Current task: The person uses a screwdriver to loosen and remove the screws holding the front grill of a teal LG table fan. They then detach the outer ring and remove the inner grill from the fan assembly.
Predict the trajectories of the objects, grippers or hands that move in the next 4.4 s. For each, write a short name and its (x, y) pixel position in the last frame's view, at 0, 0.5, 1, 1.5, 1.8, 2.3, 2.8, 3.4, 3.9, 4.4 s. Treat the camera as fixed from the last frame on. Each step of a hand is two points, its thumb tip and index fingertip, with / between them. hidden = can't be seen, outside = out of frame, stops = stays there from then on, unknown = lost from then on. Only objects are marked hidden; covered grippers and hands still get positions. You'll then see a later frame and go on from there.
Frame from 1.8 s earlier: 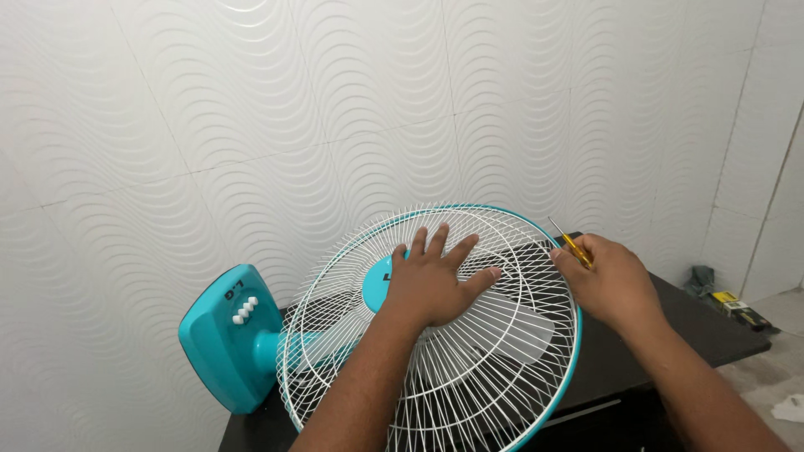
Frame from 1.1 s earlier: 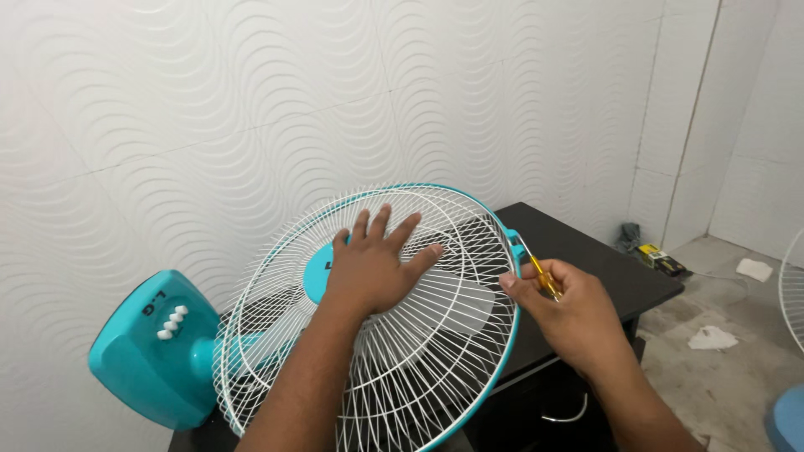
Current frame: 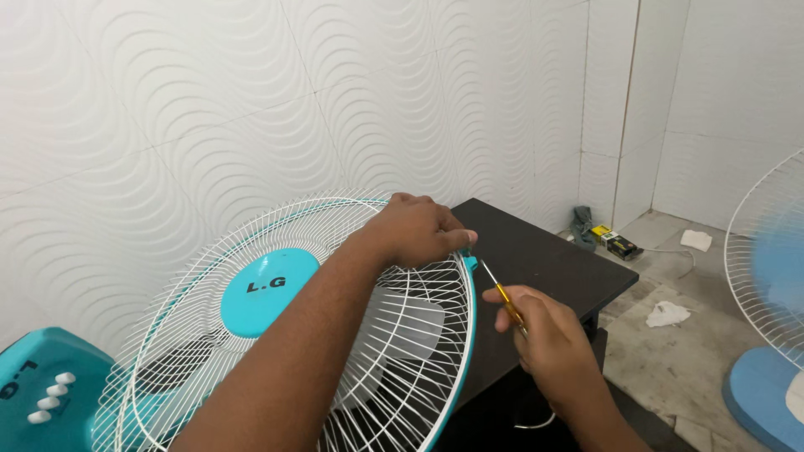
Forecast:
yellow-handled screwdriver: (504, 295) (499, 304) (490, 295) (491, 303) (482, 308) (484, 307) (483, 299) (492, 309) (489, 296) (490, 293)
left hand: (471, 241)/(460, 243) (468, 252)/(463, 247) (461, 247)/(459, 240) (463, 249)/(461, 238) (462, 255)/(461, 246) (462, 259)/(461, 252) (464, 258)/(461, 251) (463, 250)/(461, 249) stops
right hand: (513, 301)/(487, 299) (512, 315)/(499, 302) (506, 303)/(487, 293) (502, 306)/(478, 296) (500, 307)/(469, 296) (499, 309)/(466, 296) (499, 308)/(477, 295) (505, 305)/(482, 302) (493, 304)/(487, 297) (492, 301)/(500, 299)

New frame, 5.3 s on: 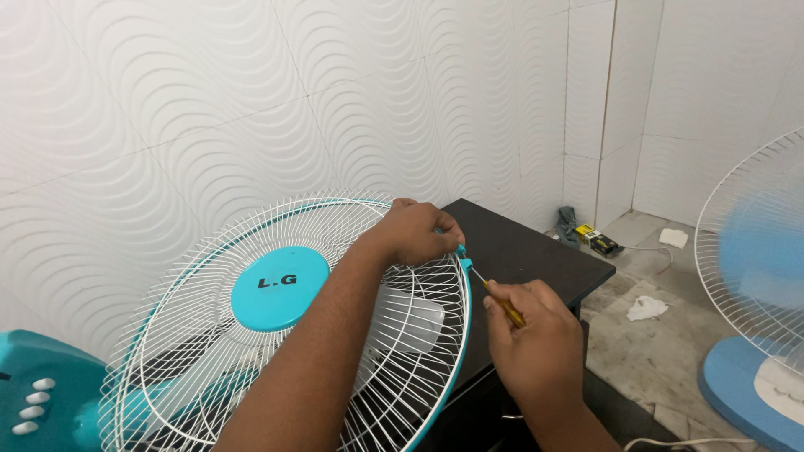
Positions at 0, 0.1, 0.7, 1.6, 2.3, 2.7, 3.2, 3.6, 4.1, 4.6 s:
yellow-handled screwdriver: (496, 295) (497, 295) (528, 273) (480, 249) (481, 247) (487, 240) (495, 232) (490, 252) (506, 269) (518, 277)
teal outer ring: (291, 342) (291, 342) (301, 342) (302, 345) (325, 343) (376, 336) (372, 311) (362, 325) (369, 335) (371, 354)
white front grill with teal LG badge: (280, 289) (280, 289) (283, 293) (287, 288) (289, 282) (303, 288) (219, 324) (225, 305) (219, 300) (214, 300)
teal table fan body: (182, 402) (182, 402) (182, 402) (182, 402) (182, 402) (182, 402) (192, 433) (193, 418) (197, 415) (184, 414)
left hand: (459, 245)/(457, 244) (458, 245)/(457, 244) (454, 240)/(458, 240) (458, 248)/(464, 246) (464, 243)/(466, 247) (482, 249)/(470, 221) outside/(147, 427) outside/(169, 397) outside/(169, 394) outside/(172, 421)
right hand: (488, 299)/(493, 283) (490, 299)/(496, 283) (502, 279)/(524, 311) (471, 274)/(487, 290) (469, 270)/(473, 283) (474, 267)/(483, 283) (469, 247)/(474, 267) (465, 262)/(473, 276) (483, 280)/(488, 288) (484, 279)/(489, 290)

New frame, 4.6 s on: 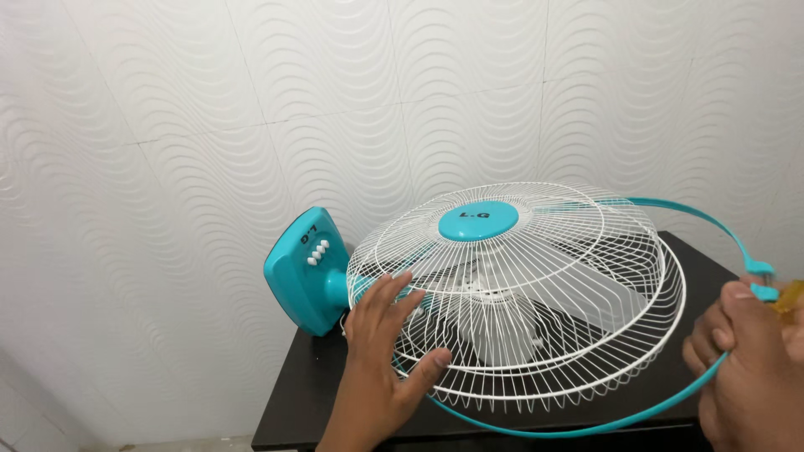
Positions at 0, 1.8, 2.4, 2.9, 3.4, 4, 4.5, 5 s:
yellow-handled screwdriver: (789, 296) hidden outside outside outside (802, 340) outside outside
teal outer ring: (572, 316) hidden (766, 342) (727, 328) (686, 299) (690, 296) (699, 291) (685, 299)
white front grill with teal LG badge: (477, 221) (490, 215) (491, 221) (453, 224) (455, 228) (466, 224) (494, 220) (499, 225)
teal table fan body: (415, 299) (417, 291) (417, 295) (392, 298) (404, 300) (410, 299) (430, 297) (433, 301)
left hand: (448, 350)/(421, 295) (432, 338)/(407, 280) (432, 347)/(408, 289) (384, 344)/(371, 295) (371, 325)/(375, 305) (407, 363)/(380, 303) (443, 360)/(408, 297) (447, 365)/(404, 308)

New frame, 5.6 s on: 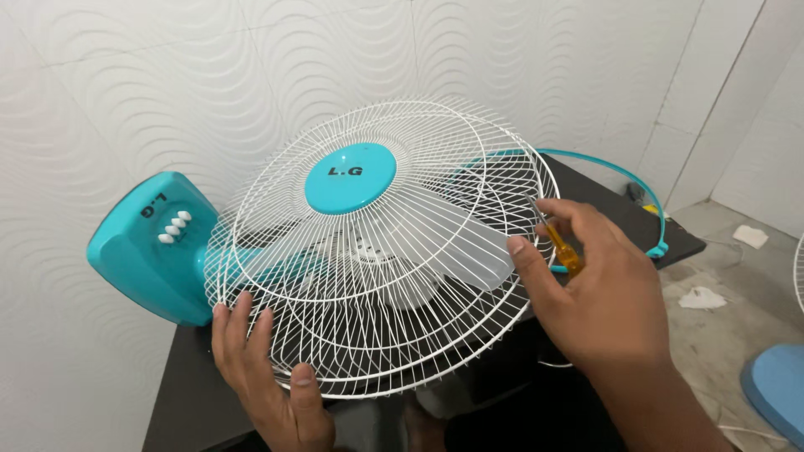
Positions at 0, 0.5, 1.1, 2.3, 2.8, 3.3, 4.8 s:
yellow-handled screwdriver: (559, 244) (527, 197) (467, 232) (446, 122) hidden hidden (470, 401)
white front grill with teal LG badge: (350, 178) (349, 166) (339, 173) (415, 151) (567, 201) (741, 258) (420, 446)
teal table fan body: (305, 264) (294, 269) (288, 288) (292, 298) (296, 290) (296, 275) (329, 316)
left hand: (299, 359)/(267, 311) (311, 352)/(283, 305) (291, 338)/(261, 294) (293, 316)/(269, 286) (280, 293)/(248, 260) (302, 215)/(264, 190) (414, 442)/(406, 386)
right hand: (515, 239)/(550, 200) (484, 217)/(538, 181) (453, 306)/(432, 219) (472, 114)/(470, 112) unknown

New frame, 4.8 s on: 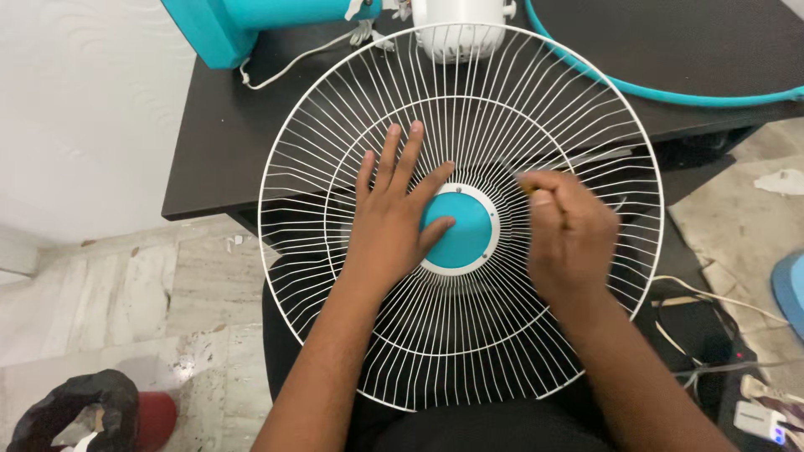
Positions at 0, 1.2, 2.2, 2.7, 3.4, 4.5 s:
yellow-handled screwdriver: (525, 186) (520, 230) (496, 210) (483, 206) (479, 196) (483, 191)
left hand: (449, 227)/(449, 167) (463, 222)/(445, 166) stops
right hand: (547, 194)/(527, 187) (503, 229)/(518, 215) (470, 204)/(486, 185) (459, 205)/(475, 174) (463, 213)/(475, 168) (504, 201)/(504, 183)

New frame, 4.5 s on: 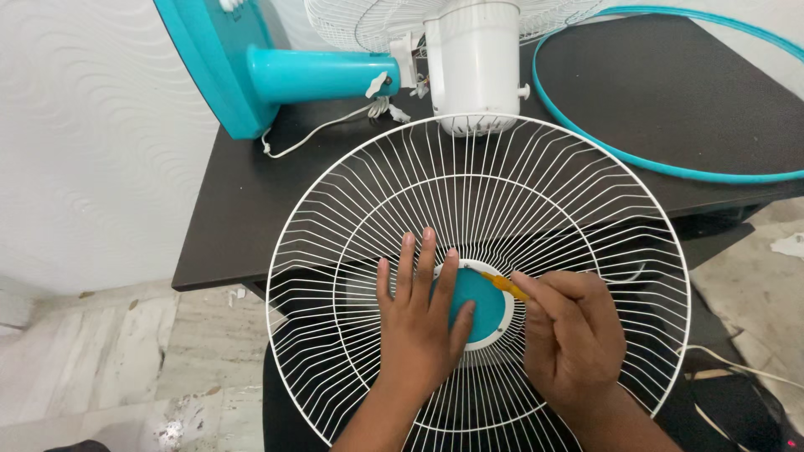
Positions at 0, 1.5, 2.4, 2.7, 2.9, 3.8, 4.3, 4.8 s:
yellow-handled screwdriver: (502, 284) (481, 286) (477, 274) (487, 277) (488, 278) (488, 282) (489, 272) (476, 275)
white front grill with teal LG badge: (469, 305) (448, 299) (456, 297) (458, 294) (458, 295) (456, 302) (458, 299) (460, 297)
left hand: (473, 304)/(452, 252) (418, 294)/(441, 273) (419, 295)/(452, 265) (417, 296)/(446, 266) (414, 294)/(448, 266) (437, 299)/(454, 272) (444, 298)/(453, 267) (441, 300)/(455, 265)
right hand: (525, 297)/(524, 278) (485, 301)/(492, 263) (470, 291)/(464, 273) (493, 291)/(504, 267) (485, 296)/(506, 268) (491, 284)/(502, 255) (495, 278)/(508, 253) (488, 292)/(493, 277)

